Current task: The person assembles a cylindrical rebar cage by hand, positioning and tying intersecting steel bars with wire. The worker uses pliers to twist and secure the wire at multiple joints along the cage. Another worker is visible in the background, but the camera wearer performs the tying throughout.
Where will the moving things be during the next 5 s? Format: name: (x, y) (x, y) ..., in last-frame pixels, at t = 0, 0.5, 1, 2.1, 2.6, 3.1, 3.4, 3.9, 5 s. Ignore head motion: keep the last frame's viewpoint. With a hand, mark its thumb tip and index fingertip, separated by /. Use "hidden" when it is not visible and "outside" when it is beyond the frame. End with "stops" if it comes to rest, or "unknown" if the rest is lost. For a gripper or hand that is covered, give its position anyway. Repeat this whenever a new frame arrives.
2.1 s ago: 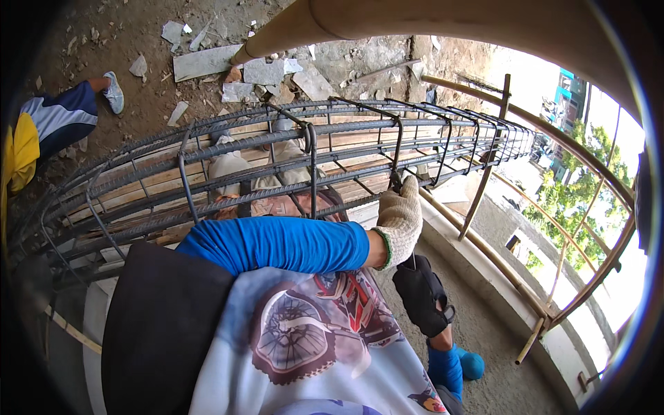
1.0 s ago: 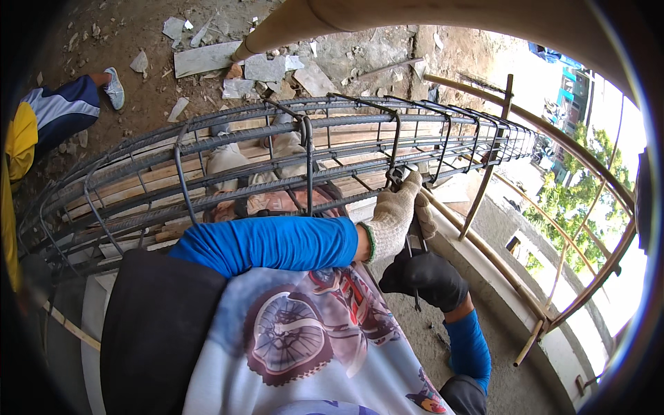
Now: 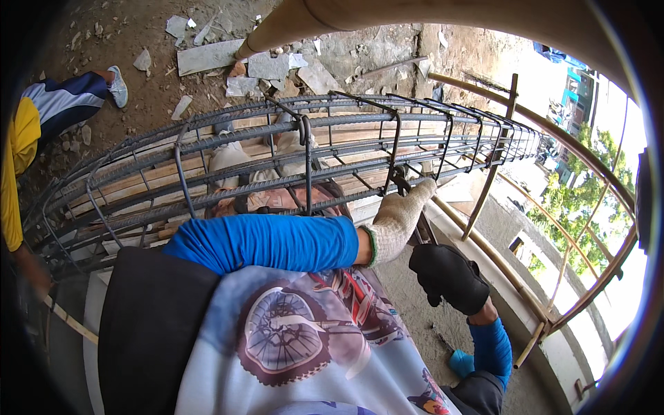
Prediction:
steel tying pliers: (418, 220) (417, 209) (423, 211) (416, 214) (417, 218) (446, 198) (507, 180) (523, 221) (405, 208)
thin tie wire: hidden hidden hidden hidden (405, 204) (408, 222) (408, 247) stops
left hand: (429, 180)/(419, 209) (434, 185)/(423, 212) (435, 183)/(417, 203) (438, 198)/(418, 229) (437, 201)/(424, 218) (403, 206)/(394, 207) (425, 235)/(433, 195) (374, 194)/(389, 180) (350, 191)/(362, 167)
right hand: (433, 256)/(417, 261) (419, 266)/(415, 259) (434, 246)/(425, 232) (446, 243)/(432, 232) (454, 253)/(436, 239) (450, 252)/(446, 222) (463, 244)/(475, 203) (468, 242)/(487, 215) (414, 248)/(408, 235)

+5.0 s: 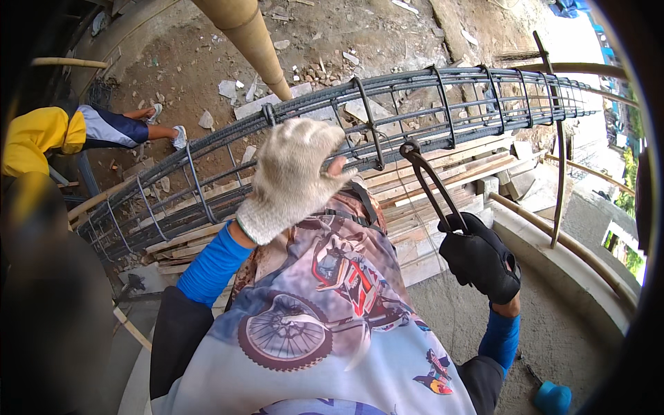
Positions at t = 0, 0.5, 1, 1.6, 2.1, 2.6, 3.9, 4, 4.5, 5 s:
steel tying pliers: (433, 189) (437, 158) (439, 174) (434, 159) (458, 162) (433, 169) (431, 173) (446, 179) (434, 190) (437, 209)
left hand: (349, 172)/(345, 139) (350, 154)/(336, 139) (360, 167)/(347, 149) (362, 170)/(350, 156) (359, 169)/(347, 154) (349, 168)/(342, 148) (360, 167)/(346, 150) (364, 170)/(351, 152) (364, 173)/(357, 151) (399, 205)/(396, 198)
right hand: (453, 236)/(447, 224) (471, 218)/(472, 197) (472, 226)/(476, 204) (467, 216)/(470, 202) (480, 215)/(482, 208) (453, 206)/(451, 210) (445, 229)/(449, 233) (451, 236)/(454, 236) (453, 244)/(455, 227) (455, 277)/(444, 255)

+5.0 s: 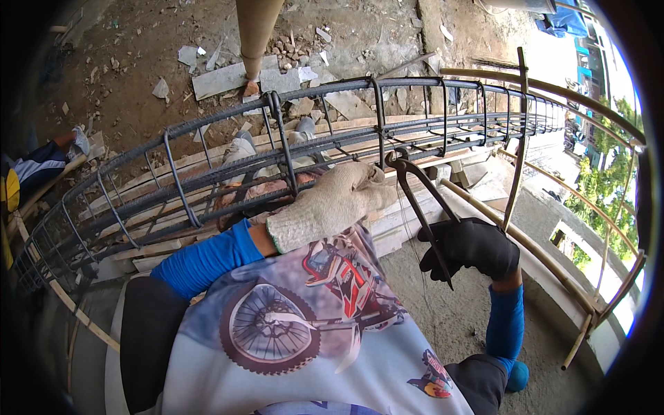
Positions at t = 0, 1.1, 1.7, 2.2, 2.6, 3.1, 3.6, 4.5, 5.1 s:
steel tying pliers: (420, 199) (425, 190) (424, 172) (425, 179) (429, 178) (442, 182) (441, 178) (432, 188) (437, 181)
thin tie wire: (406, 223) (448, 251) hidden hidden hidden hidden hidden hidden hidden
left hand: (391, 195)/(383, 186) (437, 180)/(425, 195) (435, 141)/(433, 167) (415, 132)/(430, 171) (422, 135)/(439, 168) (418, 133)/(438, 158) (426, 135)/(446, 160) (421, 145)/(440, 164) (430, 144)/(445, 161)
right hand: (437, 263)/(424, 242) (446, 220)/(432, 221) (444, 218)/(439, 213) (441, 230)/(442, 213) (457, 221)/(448, 242) (463, 219)/(453, 223) (457, 212)/(453, 196) (455, 242)/(439, 242) (458, 230)/(452, 222)

